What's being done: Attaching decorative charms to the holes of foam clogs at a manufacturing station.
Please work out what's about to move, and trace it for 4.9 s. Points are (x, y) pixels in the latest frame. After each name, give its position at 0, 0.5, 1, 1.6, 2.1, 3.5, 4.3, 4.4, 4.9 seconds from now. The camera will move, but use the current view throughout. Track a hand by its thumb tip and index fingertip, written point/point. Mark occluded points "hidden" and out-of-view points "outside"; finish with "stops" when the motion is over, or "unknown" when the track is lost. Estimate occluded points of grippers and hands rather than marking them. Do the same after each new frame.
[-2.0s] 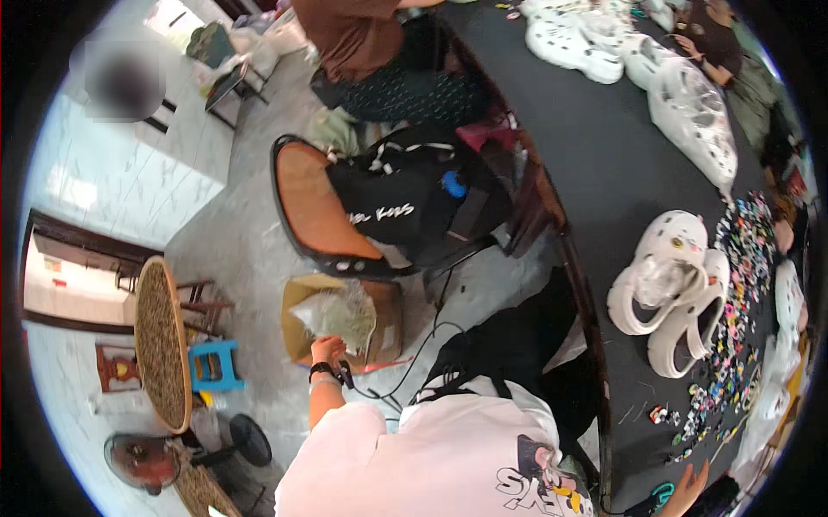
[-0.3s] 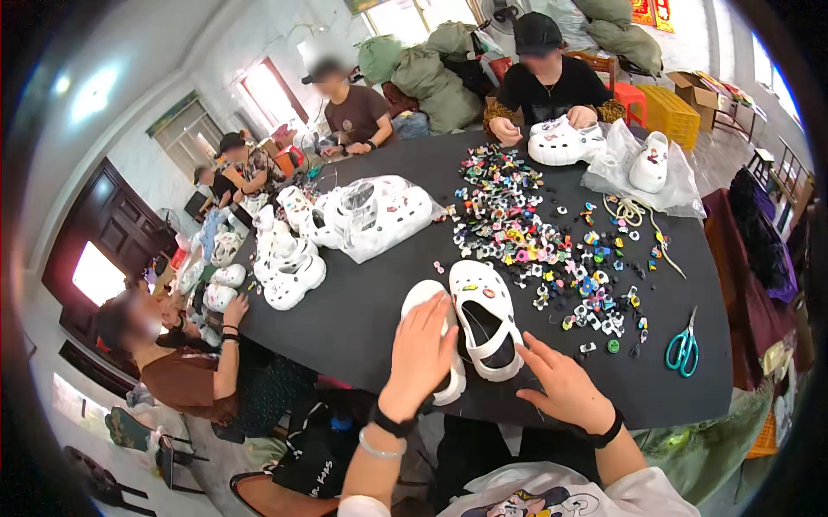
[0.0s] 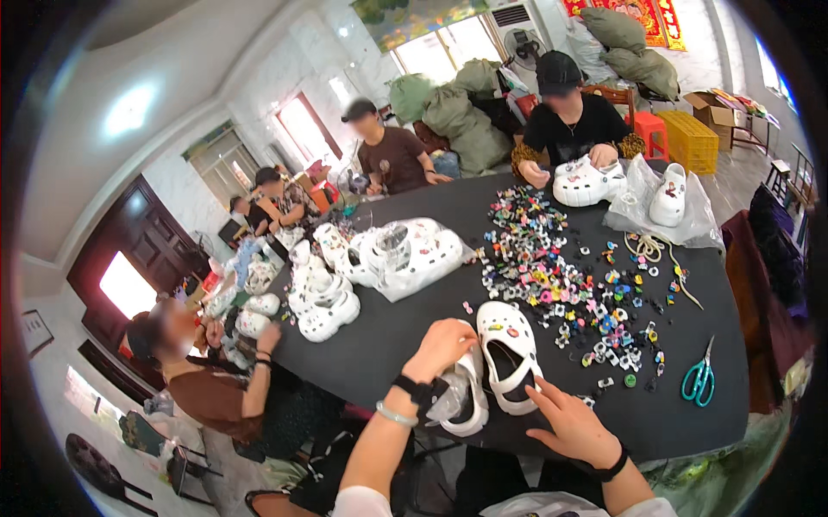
white clog with plastic stuffing: (462, 388) (454, 367) (454, 367) (454, 367) (458, 373) (460, 337) (498, 368) (500, 364) (506, 363)
white foam clog without stuffing: (510, 355) (510, 355) (510, 355) (510, 355) (509, 356) (473, 389) (487, 428) (490, 425) (474, 414)
left hand: (473, 342)/(473, 338) (481, 436)/(487, 425) (483, 430)/(481, 423) (463, 422)/(461, 420) (476, 424)/(460, 404) (467, 383)/(439, 350) (465, 417)/(463, 380) (466, 413)/(449, 369) (509, 455)/(444, 417)
right hand: (532, 434)/(533, 389) (501, 444)/(494, 418) (497, 431)/(496, 422) (509, 412)/(511, 405) (535, 405)/(534, 371) (470, 465)/(459, 437) (533, 398)/(542, 355) (532, 398)/(543, 356) (539, 395)/(552, 363)

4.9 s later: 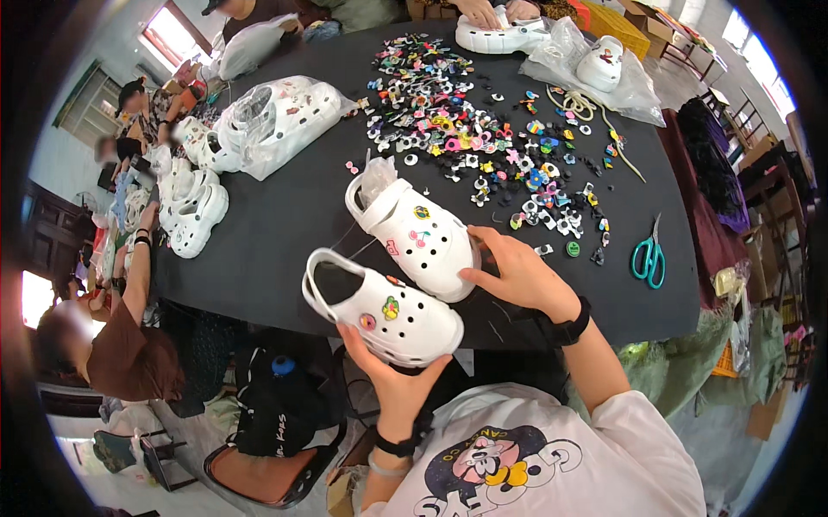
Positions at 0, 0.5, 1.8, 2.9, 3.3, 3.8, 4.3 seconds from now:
white foam clog without stuffing: (386, 310) (367, 290) stops
pink and teal charm: hidden hidden (522, 279) (491, 327) (434, 370) (368, 326) (368, 328)
left hand: (442, 354)/(349, 322) (395, 369)/(329, 309) (500, 368)/(506, 335) (462, 379)/(458, 359) (424, 374)/(419, 365) (365, 329)/(361, 329) (367, 334)/(358, 330)
right hand: (465, 274)/(474, 229) (514, 299)/(507, 262) (543, 299)/(533, 278) (506, 330)/(502, 328) (454, 373)/(447, 364) (473, 337)/(467, 329) (474, 339)/(468, 335)

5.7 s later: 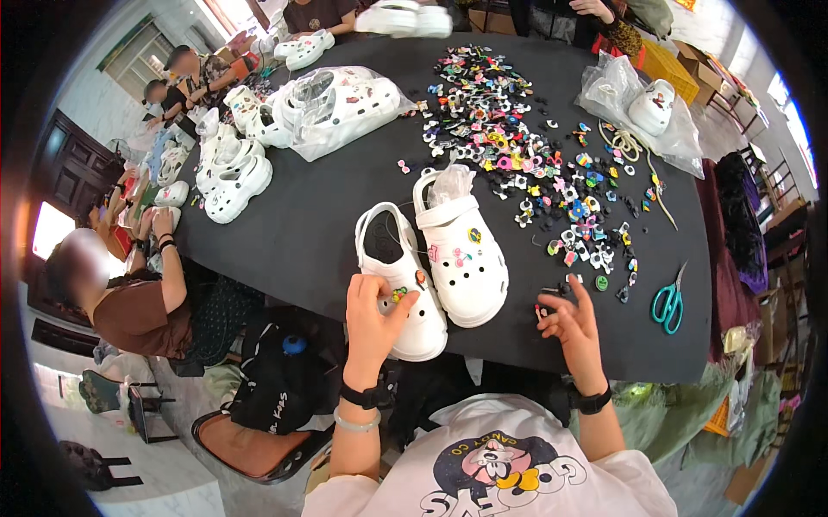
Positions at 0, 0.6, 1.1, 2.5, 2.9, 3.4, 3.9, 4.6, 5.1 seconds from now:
green and yellow charm: (400, 295) (380, 288) (373, 327) hidden (379, 332) (416, 368) (400, 363) (446, 358) (485, 332)
round dark blue and yellow charm: (475, 235) (475, 235) (475, 235) (499, 226) (527, 271) (449, 345) (418, 353) (437, 360) (380, 318)
left hand: (411, 298)/(386, 291) (368, 280)/(376, 284) (359, 321)/(366, 310) (394, 337)/(401, 336) (392, 324)/(389, 320) (439, 370)/(413, 356) (417, 365)/(402, 330) (446, 359)/(439, 340) (382, 325)/(375, 309)
right hand: (566, 307)/(573, 276) (466, 349)/(466, 306) (434, 390)/(423, 340) (503, 215)/(502, 234) (532, 263)/(527, 280) (458, 346)/(456, 338) (430, 357)/(422, 335) (442, 357)/(441, 338) (487, 332)/(488, 322)

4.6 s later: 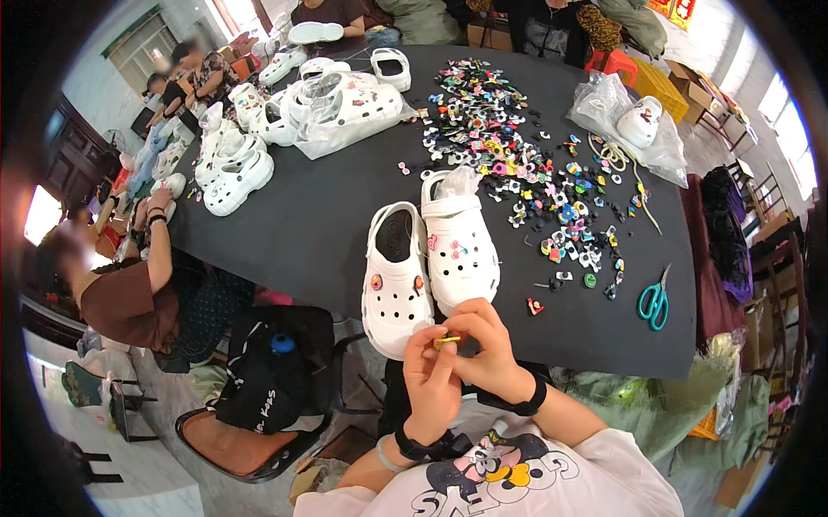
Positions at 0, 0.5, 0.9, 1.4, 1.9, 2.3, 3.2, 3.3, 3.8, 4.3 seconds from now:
green and yellow charm: (448, 340) (489, 317) (526, 303) (550, 304) (520, 254) (486, 234) (459, 232) (456, 234) (451, 224) (452, 221)
round dark blue and yellow charm: (439, 344) (383, 305) (402, 294) (406, 295) (412, 300) (406, 293) (385, 290) stops
left hand: (446, 345)/(439, 327) (382, 313)/(376, 298) (389, 300)/(387, 289) (388, 296)/(391, 263) (393, 305)/(393, 289) (390, 298)/(379, 244) (429, 325)/(382, 268) stops
right hand: (441, 345)/(441, 325) (484, 322)/(485, 311) (506, 314)/(508, 303) (505, 317)/(508, 307) (496, 260)/(493, 251) (475, 239)/(473, 236) (480, 233)/(475, 229) (482, 239)/(478, 235) (482, 242)/(480, 237) (492, 266)/(479, 247)

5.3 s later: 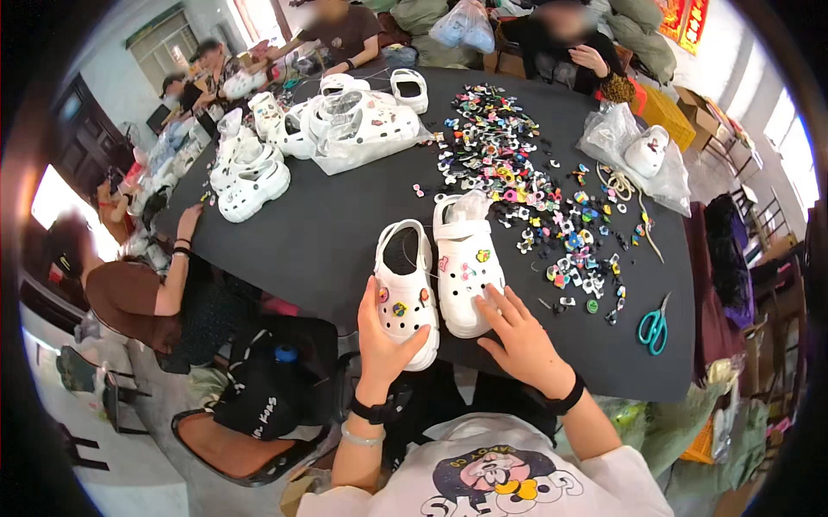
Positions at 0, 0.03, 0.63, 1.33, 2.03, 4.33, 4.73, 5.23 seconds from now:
white clog with plastic stuffing: (468, 265) (465, 265) (451, 265) (433, 274) (438, 267) (472, 284) stops
white foam clog without stuffing: (406, 295) (402, 293) (389, 277) (375, 278) stops
orange oval charm: (424, 296) (424, 296) (424, 296) (397, 281) hidden (421, 327) (457, 338) (471, 342)
pink patterned charm: (444, 264) (444, 264) (444, 264) (444, 264) (444, 264) (468, 308) (481, 333) (463, 324)
left hand: (424, 327)/(371, 281) (421, 324)/(368, 277) (405, 324)/(363, 275) (394, 296)/(376, 284) (391, 279)/(378, 282) (427, 332)/(422, 323) (461, 344)/(464, 321) (458, 352)/(460, 328)
right hand: (482, 341)/(483, 298) (481, 340)/(485, 295) (463, 331)/(483, 284) (453, 349)/(466, 297) (434, 342)/(412, 328) (478, 303)/(474, 300) (489, 329)/(482, 335) (465, 348)/(469, 339)

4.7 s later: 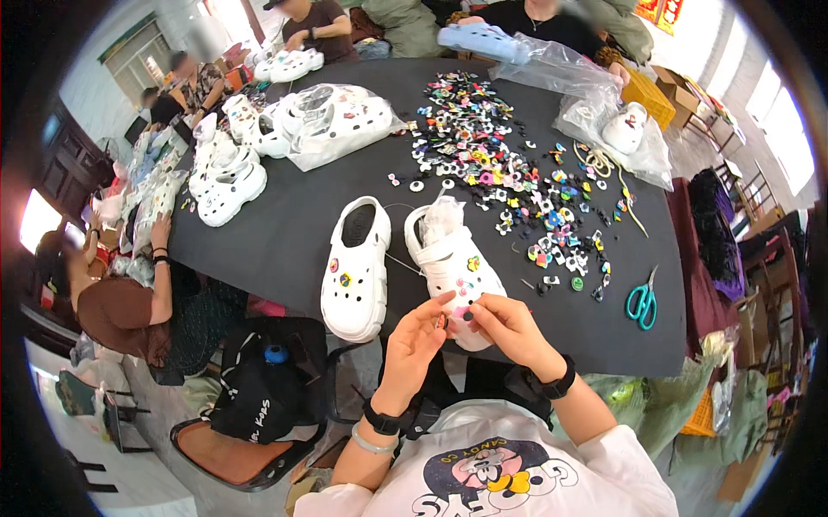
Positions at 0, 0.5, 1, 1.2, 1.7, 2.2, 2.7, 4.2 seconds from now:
white foam clog without stuffing: (356, 269) (356, 269) (356, 269) (356, 269) (356, 269) (327, 265) (352, 274) (355, 274)
pink patterned charm: (463, 314) (440, 308) (355, 276) (345, 272) (325, 264) (308, 258) hidden hidden
left hand: (445, 328)/(447, 305) (443, 336)/(443, 312) (356, 279)/(359, 266) (361, 275)/(365, 267) (365, 280)/(368, 270) (314, 255)/(301, 235) (363, 272)/(352, 278) (359, 288)/(353, 280)
right hand: (473, 311)/(466, 318) (449, 332)/(453, 323) (446, 330)/(454, 321) stops

